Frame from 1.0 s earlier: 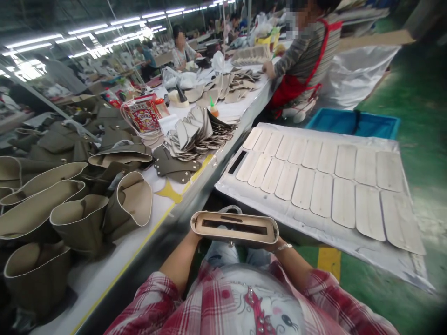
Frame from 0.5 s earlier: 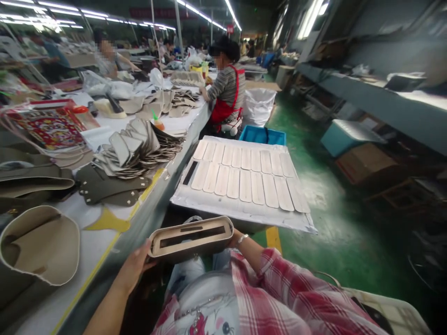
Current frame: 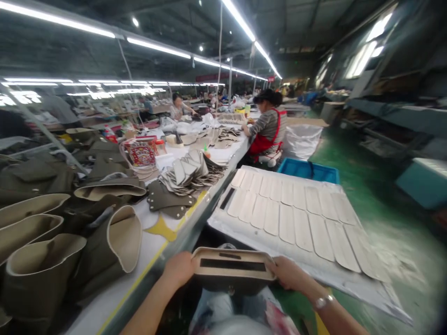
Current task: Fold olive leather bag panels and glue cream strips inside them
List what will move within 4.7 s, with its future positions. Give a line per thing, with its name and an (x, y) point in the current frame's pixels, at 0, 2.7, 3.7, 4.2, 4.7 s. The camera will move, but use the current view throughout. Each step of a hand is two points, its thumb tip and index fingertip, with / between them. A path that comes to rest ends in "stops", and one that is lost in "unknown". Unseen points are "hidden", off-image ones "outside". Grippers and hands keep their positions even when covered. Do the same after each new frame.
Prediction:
cream strip with dark pocket attached: (237, 203) (232, 191) (262, 169) (281, 216) (240, 239)
left hand: (191, 261)/(189, 269) (234, 195)/(234, 199) (249, 180)/(250, 183) (233, 259)/(225, 220) (215, 252)/(218, 236)
right hand: (266, 260)/(270, 277) (246, 245)/(245, 231) (281, 204)/(276, 202) (260, 222)/(257, 217) (251, 239)/(251, 221)

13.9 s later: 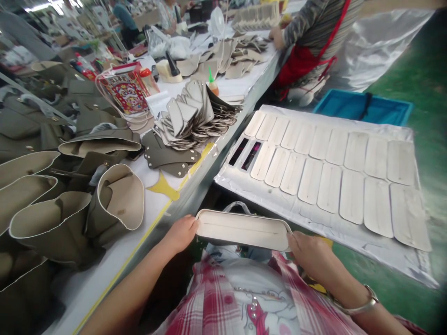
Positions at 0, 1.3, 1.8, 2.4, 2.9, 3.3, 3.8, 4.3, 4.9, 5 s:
left hand: (198, 221)/(194, 233) (201, 223)/(194, 233) (198, 218)/(196, 233) (203, 221)/(194, 225) (259, 254)/(268, 242) (264, 256)/(268, 239) (202, 217)/(200, 217) (204, 221)/(202, 223) (238, 217)/(244, 202) (256, 222)/(264, 220)
right hand: (294, 244)/(291, 246) (292, 244)/(291, 248) (293, 243)/(292, 247) (290, 227)/(295, 251) (289, 234)/(296, 249) (289, 231)/(293, 241) (278, 232)/(292, 245) (272, 228)/(287, 245) (283, 223)/(278, 210) (281, 222)/(274, 222)

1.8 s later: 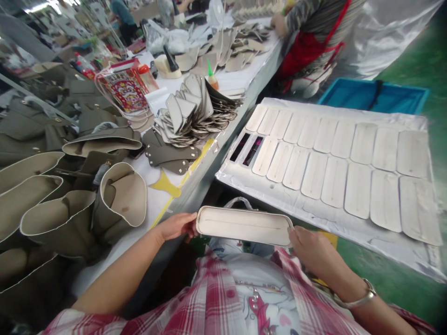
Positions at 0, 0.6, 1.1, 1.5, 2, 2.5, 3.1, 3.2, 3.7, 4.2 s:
left hand: (198, 215)/(196, 229) (204, 218)/(194, 222) (259, 249)/(268, 237) (264, 251)/(268, 234) (201, 213)/(200, 214) (205, 217)/(202, 219) (237, 213)/(244, 198) (256, 218)/(264, 215) (251, 224)/(264, 218) (215, 215)/(234, 212)
right hand: (293, 238)/(293, 242) (291, 222)/(295, 246) (290, 229)/(296, 244) (289, 226)/(294, 236) (278, 228)/(293, 240) (272, 223)/(288, 240) (283, 218)/(279, 205) (281, 217)/(274, 217) (279, 220)/(275, 225) (263, 218)/(253, 215)

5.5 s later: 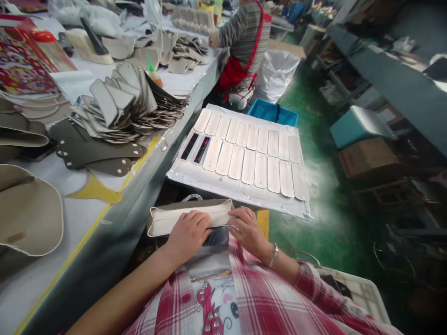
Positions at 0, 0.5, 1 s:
right hand: (230, 228)/(228, 225) (227, 222)/(227, 224) (221, 219)/(221, 236)

